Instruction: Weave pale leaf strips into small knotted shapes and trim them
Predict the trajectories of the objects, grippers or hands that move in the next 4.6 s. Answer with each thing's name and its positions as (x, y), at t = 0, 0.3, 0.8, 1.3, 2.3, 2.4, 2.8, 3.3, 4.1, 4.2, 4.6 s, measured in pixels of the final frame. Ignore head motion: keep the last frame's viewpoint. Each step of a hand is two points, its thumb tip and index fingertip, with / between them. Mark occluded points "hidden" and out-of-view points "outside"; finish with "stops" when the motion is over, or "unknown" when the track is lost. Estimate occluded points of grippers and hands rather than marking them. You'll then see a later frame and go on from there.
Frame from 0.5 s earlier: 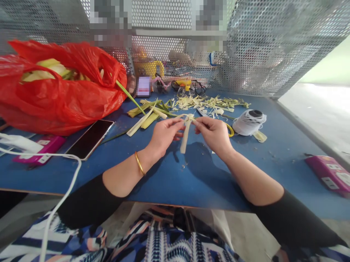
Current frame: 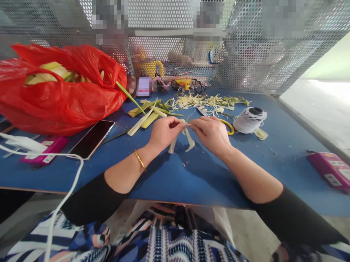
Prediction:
pale woven leaf strip knot: (186, 124) (184, 124) (187, 122) (187, 126) (184, 132) (182, 129) (182, 125) (181, 125) (186, 129) (185, 128) (180, 125)
left hand: (187, 124)/(183, 127) (185, 123)/(183, 125) (187, 123)/(187, 123) (191, 125)/(191, 126) (187, 130)/(189, 135) (186, 128)/(188, 131) (186, 123)/(186, 124) (189, 128)/(189, 126) (190, 127)/(191, 126) (191, 129)/(190, 126) (183, 124)/(181, 124)
right hand: (190, 125)/(187, 127) (190, 122)/(186, 127) (189, 123)/(190, 125) (192, 122)/(194, 124) (192, 127)/(191, 133) (189, 130)/(187, 135) (187, 131)/(185, 136) (177, 143)/(176, 146) (191, 125)/(192, 128) (191, 124)/(192, 129) (189, 130)/(181, 127)

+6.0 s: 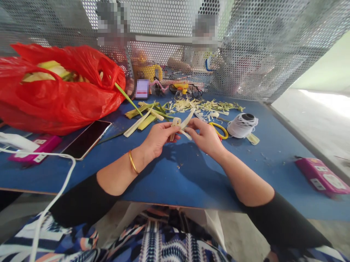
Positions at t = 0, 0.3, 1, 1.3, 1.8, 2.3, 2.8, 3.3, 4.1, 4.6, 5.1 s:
pale woven leaf strip knot: (178, 126) (175, 123) (182, 129) (182, 128) (182, 129) (184, 134) (190, 143) (186, 140) (177, 129) stops
left hand: (185, 128)/(182, 128) (180, 125)/(177, 126) (189, 131)/(185, 133) (185, 131)/(183, 131) (185, 133)/(186, 133) (184, 138)/(184, 143) (195, 149)/(190, 153) (194, 144)/(188, 148) (188, 133)/(179, 137) (185, 132)/(182, 134) (181, 129)/(181, 128)
right hand: (187, 129)/(186, 130) (189, 126)/(188, 124) (188, 121)/(191, 125) (188, 127)/(190, 134) (188, 132)/(191, 139) (186, 130)/(183, 133) (189, 123)/(195, 130) (191, 122)/(192, 125) (175, 144)/(176, 148) (173, 152)/(176, 158) (181, 131)/(186, 136)

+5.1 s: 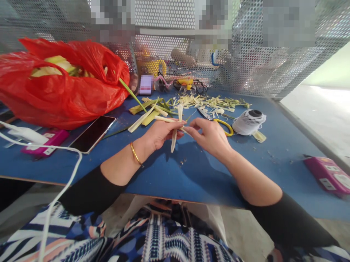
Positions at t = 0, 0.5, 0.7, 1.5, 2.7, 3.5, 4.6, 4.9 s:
pale woven leaf strip knot: (179, 126) (181, 126) (180, 126) (190, 138) (192, 144) (184, 120) stops
left hand: (185, 124)/(185, 124) (184, 128)/(187, 127) (184, 123)/(187, 126) (193, 134)/(194, 140) (197, 143)/(198, 149) (187, 122)/(188, 120) (189, 121)/(184, 127) (187, 120)/(186, 126)
right hand: (185, 127)/(190, 132) (197, 127)/(198, 133) (198, 126)/(199, 133) (193, 122)/(198, 129) (188, 125)/(194, 130) (183, 131)/(187, 140) (187, 129)/(191, 139) (190, 124)/(192, 135)

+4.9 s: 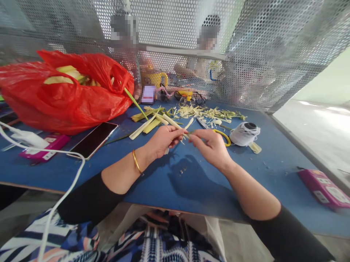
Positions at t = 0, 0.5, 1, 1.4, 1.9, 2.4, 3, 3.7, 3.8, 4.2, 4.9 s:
pale woven leaf strip knot: (184, 132) (188, 140) (196, 134) (196, 115) (197, 119) (196, 121) (196, 130) (191, 112) (190, 108) stops
left hand: (187, 130)/(187, 135) (195, 139)/(191, 146) (208, 132)/(200, 139) (206, 122)/(193, 129) (208, 115)/(199, 129) (201, 119)/(199, 125) (201, 131)/(198, 138) (192, 111)/(195, 115) (193, 109)/(196, 110) (196, 105)/(197, 108) (195, 111)/(196, 111)
right hand: (191, 134)/(192, 144) (190, 130)/(191, 135) (208, 111)/(208, 110) (193, 108)/(196, 118) (199, 103)/(195, 114) (199, 116)/(198, 123) (196, 111)/(204, 116) (198, 109)/(196, 114) (197, 107)/(195, 112) (197, 107)/(195, 113) (197, 110)/(191, 114)

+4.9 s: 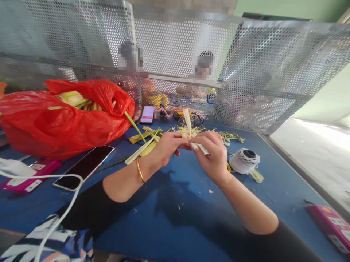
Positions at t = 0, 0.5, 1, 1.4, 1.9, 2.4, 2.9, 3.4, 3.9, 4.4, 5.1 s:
pale woven leaf strip knot: (189, 138) (194, 140) (188, 137) (192, 140) (193, 141) (192, 140) (193, 142) (192, 141) (191, 143) (192, 142) (194, 150)
left hand: (192, 141)/(193, 141) (196, 143)/(194, 143) (189, 136)/(186, 137) (196, 146)/(193, 150) (201, 147)/(192, 146) (194, 142)/(191, 141) (198, 145)/(194, 143) (199, 145)/(194, 146) (192, 145)/(194, 147) (192, 145)/(195, 146) (190, 153)/(193, 154)
right hand: (194, 142)/(188, 145) (194, 138)/(198, 144) (194, 145)/(181, 142) (197, 137)/(193, 142) (197, 140)/(201, 149) (202, 141)/(200, 137) (199, 135)/(203, 138) (197, 143)/(198, 148) (196, 145)/(196, 148) (195, 142)/(194, 138) (197, 143)/(199, 148)

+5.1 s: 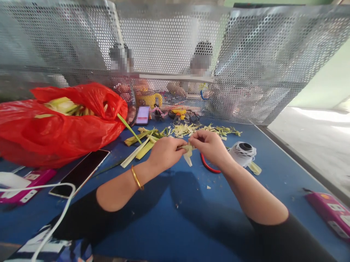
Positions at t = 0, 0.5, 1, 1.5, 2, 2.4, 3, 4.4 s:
pale woven leaf strip knot: (188, 148) (191, 150) (187, 145) (175, 139) (177, 140) (178, 138) (177, 141) (184, 146)
left hand: (185, 151)/(188, 152) (193, 155)/(188, 159) (192, 147)/(187, 154) (187, 138)/(183, 141) (186, 137)/(181, 140) (189, 141)/(181, 142) (184, 137)/(184, 139) (190, 145)/(188, 150)
right hand: (191, 140)/(193, 145) (194, 127)/(197, 133) (190, 131)/(192, 134) (175, 154)/(173, 157) (179, 147)/(177, 149) (182, 145)/(180, 150) (175, 155)/(176, 157) (187, 135)/(194, 144)

